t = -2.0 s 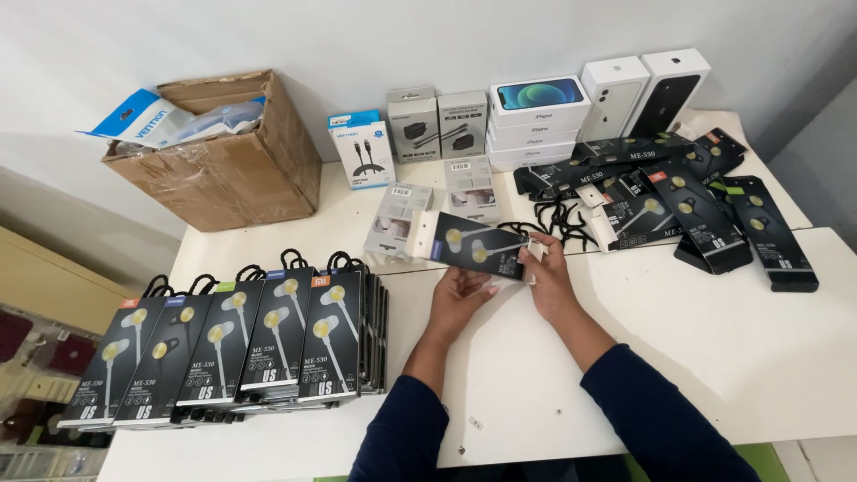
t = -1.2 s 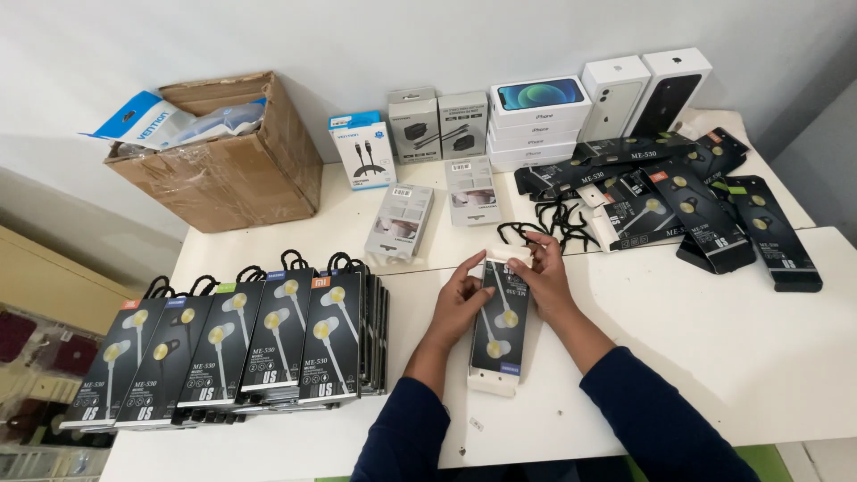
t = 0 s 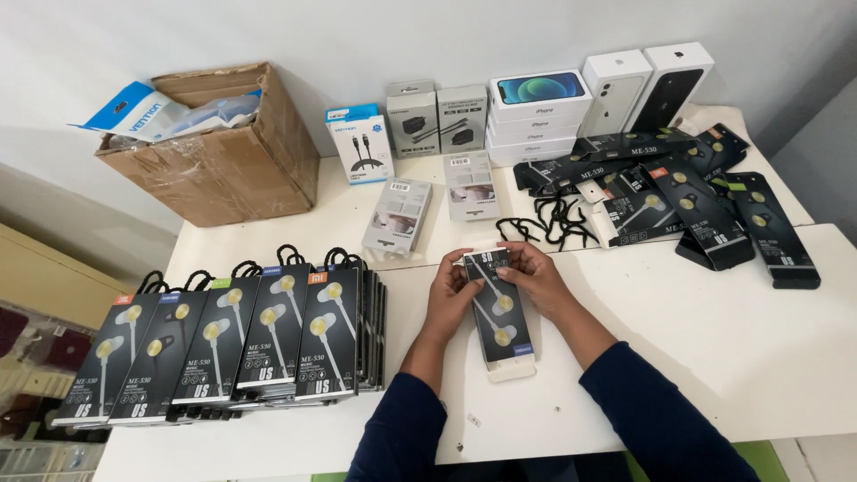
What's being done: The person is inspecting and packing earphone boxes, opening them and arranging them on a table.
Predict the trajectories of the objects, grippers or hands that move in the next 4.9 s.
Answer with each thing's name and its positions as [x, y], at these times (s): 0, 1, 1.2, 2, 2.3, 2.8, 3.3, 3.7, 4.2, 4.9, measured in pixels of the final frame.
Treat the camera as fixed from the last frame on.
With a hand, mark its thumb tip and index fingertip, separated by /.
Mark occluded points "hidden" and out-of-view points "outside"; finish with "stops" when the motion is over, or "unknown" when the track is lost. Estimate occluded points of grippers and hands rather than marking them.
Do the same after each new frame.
black earphone box with blue label: [498, 311] [501, 335] [498, 338] [503, 327] [501, 263] [503, 261] [490, 256] [474, 262] [451, 265] [453, 275]
left hand: [484, 283]/[473, 247] [493, 282]/[480, 257] [494, 283]/[486, 263] [480, 269]/[483, 264] [423, 259]/[466, 247] [445, 296]/[478, 256] [417, 271]/[443, 247] [393, 272]/[415, 254] [435, 251]/[409, 244] [454, 255]/[415, 240]
right hand: [494, 272]/[498, 241] [503, 263]/[501, 262] [503, 269]/[497, 264] [490, 278]/[495, 268] [542, 230]/[545, 242] [559, 231]/[556, 241] [537, 234]/[554, 236] [516, 249]/[523, 245] [506, 252]/[511, 267] [497, 265]/[491, 260]

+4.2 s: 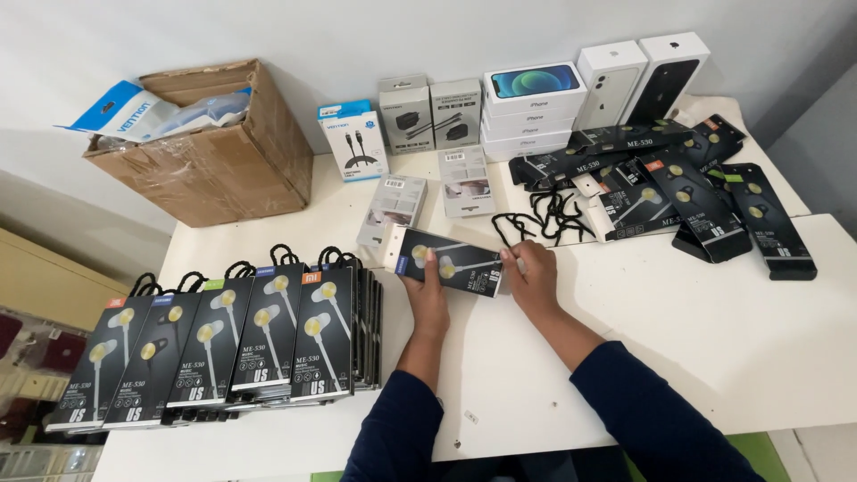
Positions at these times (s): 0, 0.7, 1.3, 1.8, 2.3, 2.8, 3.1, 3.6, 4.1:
black earphone box with blue label: [447, 262] [450, 273] [457, 279] [482, 307] [481, 311] [491, 322] stops
short black cord: [502, 217] [495, 223] [485, 260] [487, 249] [505, 262] [513, 278] [518, 287] [520, 283] [514, 267]
left hand: [431, 249]/[405, 242] [450, 252]/[411, 238] [451, 254]/[397, 235] [469, 259]/[452, 272] [482, 272]/[464, 250] [499, 287]/[484, 261] [498, 285]/[484, 260] [501, 288]/[489, 261] [500, 286]/[493, 265]
right hand: [503, 249]/[508, 263] [494, 262]/[488, 257] [494, 275]/[491, 270] [493, 268]/[486, 265] [499, 258]/[494, 249] [504, 256]/[509, 255] [499, 264]/[503, 253] [502, 266]/[516, 260] [503, 263]/[520, 256]

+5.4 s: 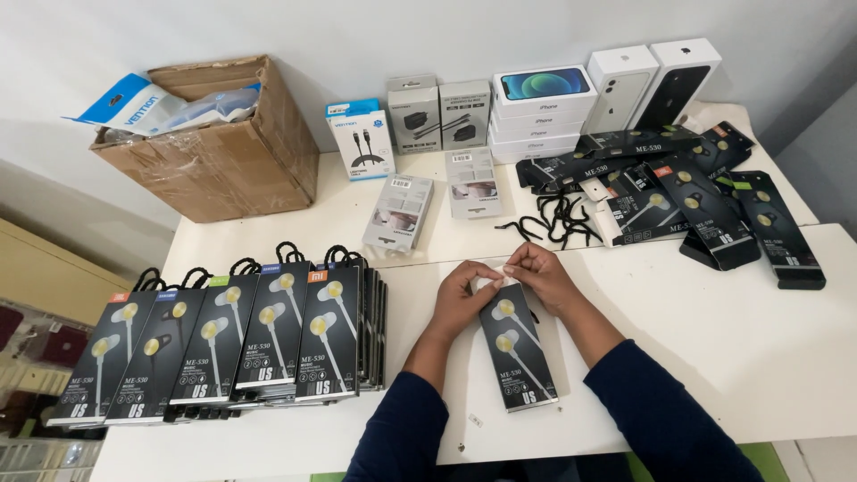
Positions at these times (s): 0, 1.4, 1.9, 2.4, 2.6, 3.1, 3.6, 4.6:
black earphone box with blue label: [516, 344] [498, 317] [508, 338] [507, 338] [508, 338] [507, 337] [509, 339] [517, 346]
short black cord: [532, 315] [484, 251] [510, 276] [508, 275] [510, 277] [507, 275] [507, 276] [509, 282]
left hand: [501, 282]/[500, 274] [457, 262]/[460, 249] [489, 277]/[488, 266] [487, 274]/[487, 265] [491, 276]/[489, 269] [487, 272]/[485, 265] [491, 275]/[486, 273] [498, 282]/[490, 275]
right hand: [503, 268]/[506, 261] [493, 284]/[488, 271] [513, 268]/[514, 256] [500, 276]/[506, 266] [494, 281]/[502, 272] [499, 281]/[506, 265] [502, 282]/[511, 268] [503, 285]/[512, 272]

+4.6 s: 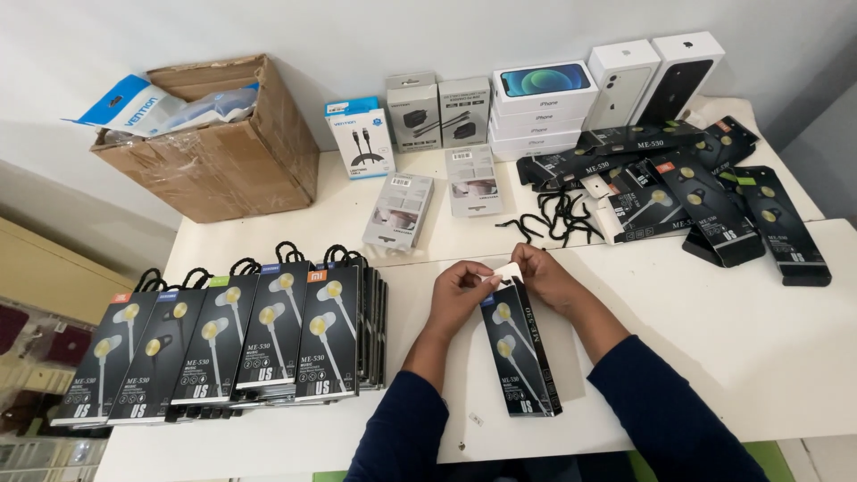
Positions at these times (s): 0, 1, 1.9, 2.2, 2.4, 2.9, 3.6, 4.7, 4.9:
black earphone box with blue label: [518, 344] [513, 334] [503, 317] [493, 322] [493, 325] stops
short black cord: [510, 280] [491, 270] [507, 257] [502, 261] [499, 263] [491, 269] stops
left hand: [499, 281]/[491, 274] [473, 259]/[476, 272] [492, 271]/[489, 258] [485, 271]/[482, 256] [490, 274]/[485, 259] [494, 278]/[489, 261] [494, 275]/[486, 268] [499, 280]/[493, 261] [499, 279]/[488, 261]
right hand: [504, 283]/[513, 270] [498, 274]/[492, 264] [518, 254]/[503, 244] [507, 264]/[500, 261] [509, 269]/[500, 266] [501, 271]/[500, 269] [500, 262]/[506, 274] [499, 263]/[512, 279] [496, 261]/[512, 281]

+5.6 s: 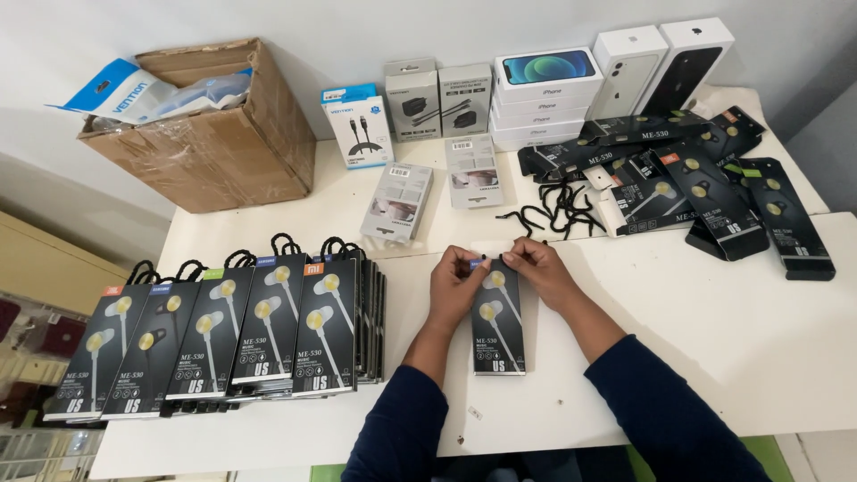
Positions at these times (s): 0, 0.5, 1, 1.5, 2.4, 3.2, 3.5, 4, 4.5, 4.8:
left hand: [487, 262]/[476, 262] [493, 267]/[480, 265] [496, 268]/[484, 258] [496, 268]/[487, 260] [484, 263]/[482, 254] [470, 263]/[473, 259] [471, 265]/[473, 260] [471, 267]/[477, 263] [491, 268]/[480, 263] [492, 266]/[482, 265]
right hand: [502, 252]/[509, 265] [508, 243]/[505, 258] [505, 259]/[503, 256] [504, 258]/[502, 257] [502, 261]/[502, 261] [495, 273]/[499, 256] stops

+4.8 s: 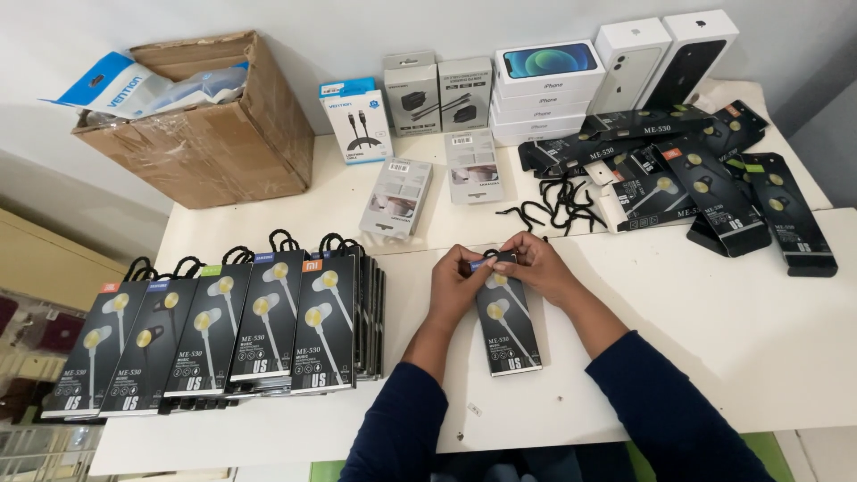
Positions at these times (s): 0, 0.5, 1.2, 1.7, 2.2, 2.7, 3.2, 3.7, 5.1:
short black cord: [491, 252] [492, 253] [492, 249] [492, 258] [499, 254] [511, 245] [488, 231] [492, 236] [488, 225]
left hand: [491, 262]/[482, 261] [494, 264]/[482, 263] [488, 258]/[486, 254] [496, 264]/[493, 253] [500, 272]/[490, 246] [503, 275]/[494, 252] [485, 262]/[479, 251] [489, 263]/[483, 259] [483, 252]/[478, 243]
right hand: [493, 267]/[500, 251] [496, 269]/[504, 257] [496, 257]/[501, 250] [496, 257]/[496, 254] [504, 249]/[517, 247] [519, 235]/[534, 238] [498, 253]/[502, 246] [499, 255]/[503, 252] [501, 253]/[509, 246]

